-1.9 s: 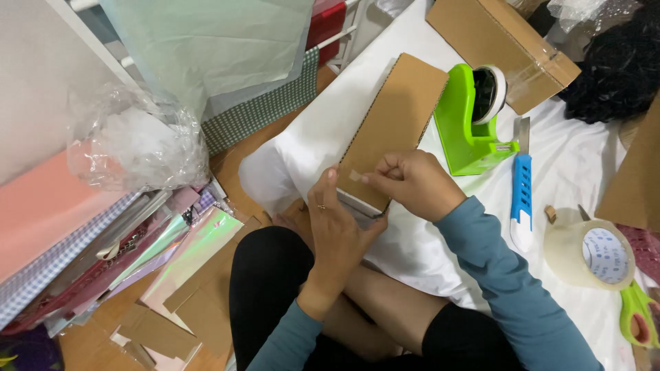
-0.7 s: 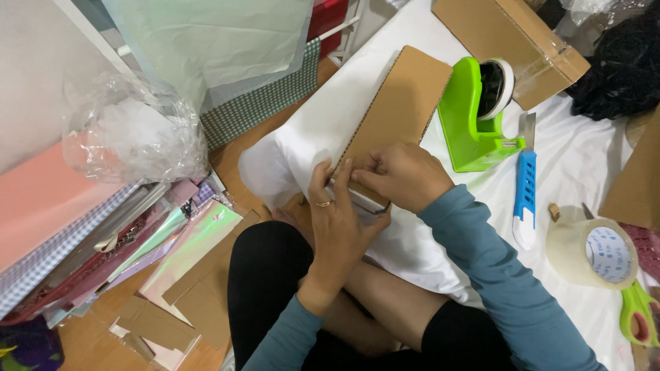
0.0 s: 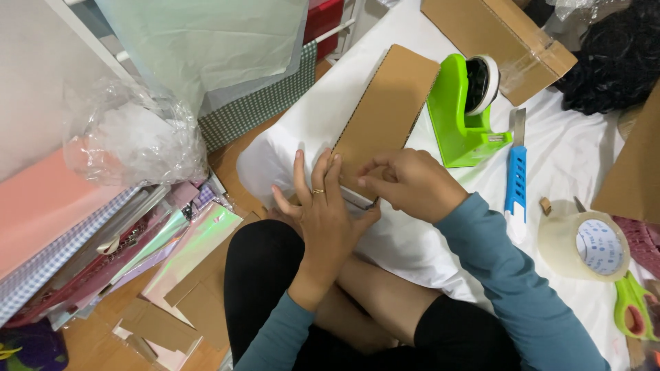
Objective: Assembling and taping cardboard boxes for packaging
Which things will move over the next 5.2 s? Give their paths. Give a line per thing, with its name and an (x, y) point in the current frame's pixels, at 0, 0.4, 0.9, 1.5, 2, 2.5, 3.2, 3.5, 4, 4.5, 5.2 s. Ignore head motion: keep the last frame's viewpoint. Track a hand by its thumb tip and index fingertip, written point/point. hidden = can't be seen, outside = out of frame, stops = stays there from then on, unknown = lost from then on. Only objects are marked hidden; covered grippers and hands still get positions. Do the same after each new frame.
long narrow cardboard box: (385, 122) (388, 122) (390, 117) (388, 118) (383, 120) (381, 121) (376, 111) (386, 120) (381, 124) (389, 123) (389, 123)
strip of clear tape: hidden (365, 182) (366, 181) (360, 186) (352, 184) (351, 183) (346, 181) (350, 179) (342, 179) (351, 176) (351, 176)
left hand: (388, 202)/(338, 160) (389, 200)/(338, 160) (382, 199)/(339, 157) (376, 206)/(339, 159) (372, 205)/(329, 156) (371, 204)/(328, 155) (355, 190)/(317, 155) (348, 185)/(329, 171) (344, 182)/(327, 166) (366, 202)/(314, 155) (364, 198)/(339, 168)
right hand: (365, 184)/(362, 179) (389, 200)/(396, 186) (388, 207)/(400, 194) (378, 204)/(394, 188) (372, 195)/(392, 182) (370, 192)/(391, 177) (365, 187)/(368, 187) (360, 187)/(365, 188) (354, 193)/(359, 190) (492, 129)/(494, 123) (485, 107)/(504, 88)

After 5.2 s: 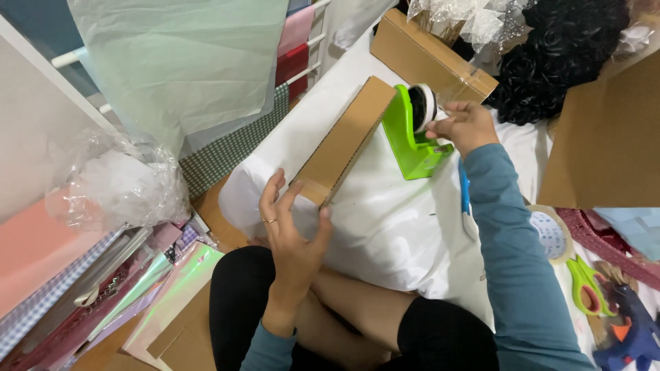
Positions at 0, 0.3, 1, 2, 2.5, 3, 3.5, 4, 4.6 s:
long narrow cardboard box: (343, 142) (343, 142) (343, 142) (343, 142) (343, 142) (344, 139) (345, 134) (331, 132) (335, 131)
strip of clear tape: hidden (444, 141) (433, 157) (323, 194) (322, 193) (325, 194) (330, 197) (326, 194) (319, 192)
left hand: (327, 208)/(303, 184) (314, 210)/(297, 188) (318, 209)/(306, 187) (323, 213)/(311, 185) (337, 214)/(330, 188) (339, 215)/(327, 187) (330, 206)/(326, 184) (313, 192)/(305, 174) (305, 193)/(295, 178)
right hand: (429, 125)/(444, 109) (464, 157)/(476, 139) (433, 170)/(431, 170) (343, 190)/(339, 202) (336, 195)/(335, 206) (335, 196)/(333, 207) (354, 204)/(338, 204) (351, 209)/(353, 203) (338, 204)/(360, 202)

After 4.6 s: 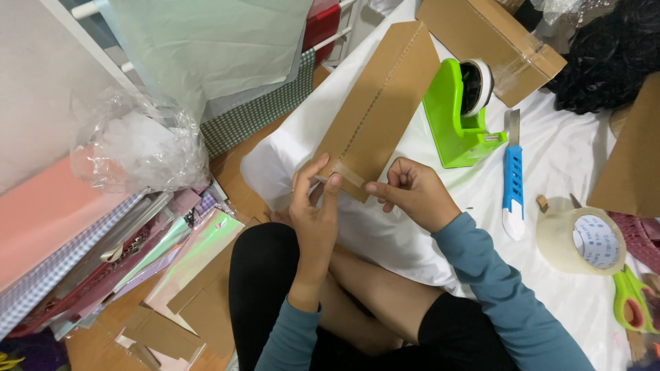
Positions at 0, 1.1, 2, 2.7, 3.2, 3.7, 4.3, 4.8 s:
long narrow cardboard box: (377, 109) (373, 113) (370, 94) (385, 97) (387, 97) (369, 93) (362, 117) (362, 117)
strip of clear tape: (351, 175) (343, 167) (337, 172) (357, 181) (358, 183) (345, 173) (341, 170) hidden
left hand: (336, 175)/(326, 158) (374, 199)/(333, 150) (331, 183)/(302, 159) (361, 191)/(315, 157) (363, 195)/(318, 163) (354, 185)/(312, 156) (369, 196)/(325, 156) (415, 214)/(425, 197)
right hand: (368, 189)/(392, 188) (353, 170)/(377, 178) (368, 181)/(365, 191) (368, 192)/(371, 198) (367, 192)/(377, 207) (394, 184)/(402, 196) (492, 112)/(495, 101) (531, 116)/(530, 109)

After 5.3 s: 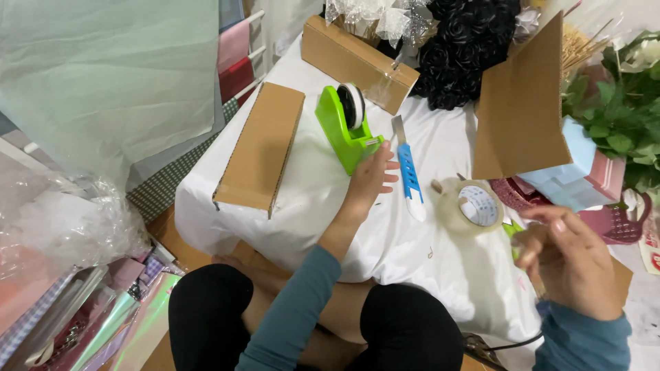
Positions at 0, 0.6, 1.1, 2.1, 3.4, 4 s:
long narrow cardboard box: (260, 147) (260, 147) (260, 147) (260, 147) (260, 147) (263, 177)
long strip of clear tape: (443, 177) (453, 224) (457, 224) (452, 236) (258, 162) (255, 198)
left hand: (384, 145)/(396, 157) (379, 150)/(395, 161) (382, 156)/(387, 173) (370, 168)/(382, 183) (156, 124)/(172, 129) (145, 161)/(182, 167)
right hand: (554, 219)/(523, 213) (547, 307)/(521, 292) (559, 307)/(536, 290) (548, 302)/(526, 291) (317, 166)/(294, 171) (328, 201)/(300, 202)

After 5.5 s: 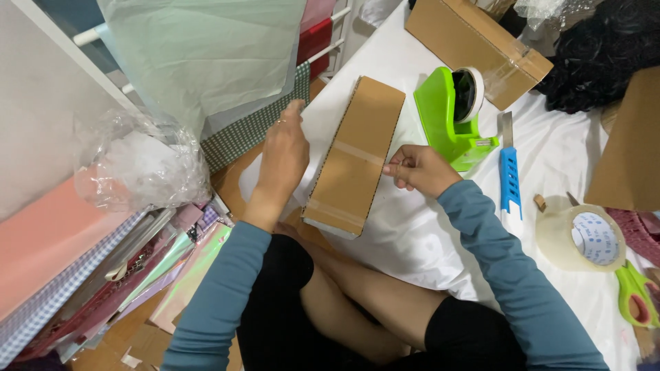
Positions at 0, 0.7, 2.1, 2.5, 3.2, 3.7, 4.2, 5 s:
long narrow cardboard box: (355, 156) (355, 158) (359, 141) (370, 138) (403, 134) (392, 138) (394, 141) (428, 131)
long strip of clear tape: (357, 154) (360, 151) (359, 130) (370, 133) (381, 132) (387, 145) (395, 152) (415, 150)
left hand: (293, 132)/(300, 104) (328, 149)/(323, 117) (339, 150)/(320, 103) (328, 137)/(325, 103) (333, 133)/(290, 110) (362, 149)/(322, 131) (367, 148)/(318, 131) (349, 143)/(363, 135)
right hand: (383, 172)/(390, 170) (388, 164)/(386, 162) (396, 136)/(385, 152) (413, 125)/(377, 150) (435, 147)/(418, 143) (424, 156)/(400, 157) (430, 142)/(395, 135) (464, 144)/(441, 124)

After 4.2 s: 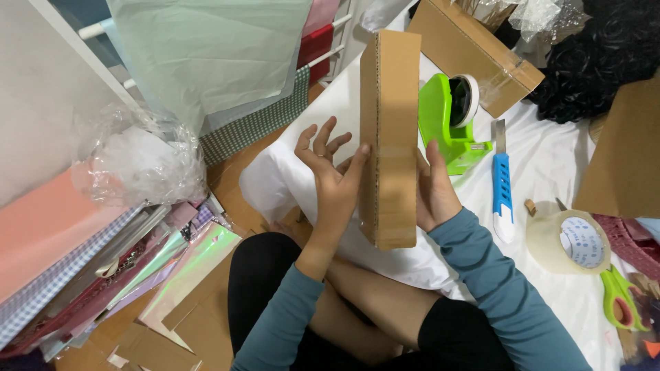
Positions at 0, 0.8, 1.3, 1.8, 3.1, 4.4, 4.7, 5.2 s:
long narrow cardboard box: (391, 141) (424, 134) (416, 137) (409, 138) (363, 175) (405, 200) stops
long strip of clear tape: (392, 151) (411, 149) (409, 155) (402, 153) hidden hidden hidden hidden
strip of clear tape: hidden hidden hidden hidden (462, 125) (482, 200) stops
left hand: (365, 146)/(317, 128) (348, 140)/(361, 133) (371, 150)/(386, 156) (364, 148)/(365, 151) (353, 213)/(384, 151) (440, 230)/(455, 179) stops
right hand: (426, 143)/(391, 136) (458, 145)/(436, 126) (461, 143)/(433, 126) (449, 144)/(419, 136) (463, 128)/(471, 115) (491, 234)/(494, 217) (486, 233)/(486, 216) (479, 226)/(477, 216)

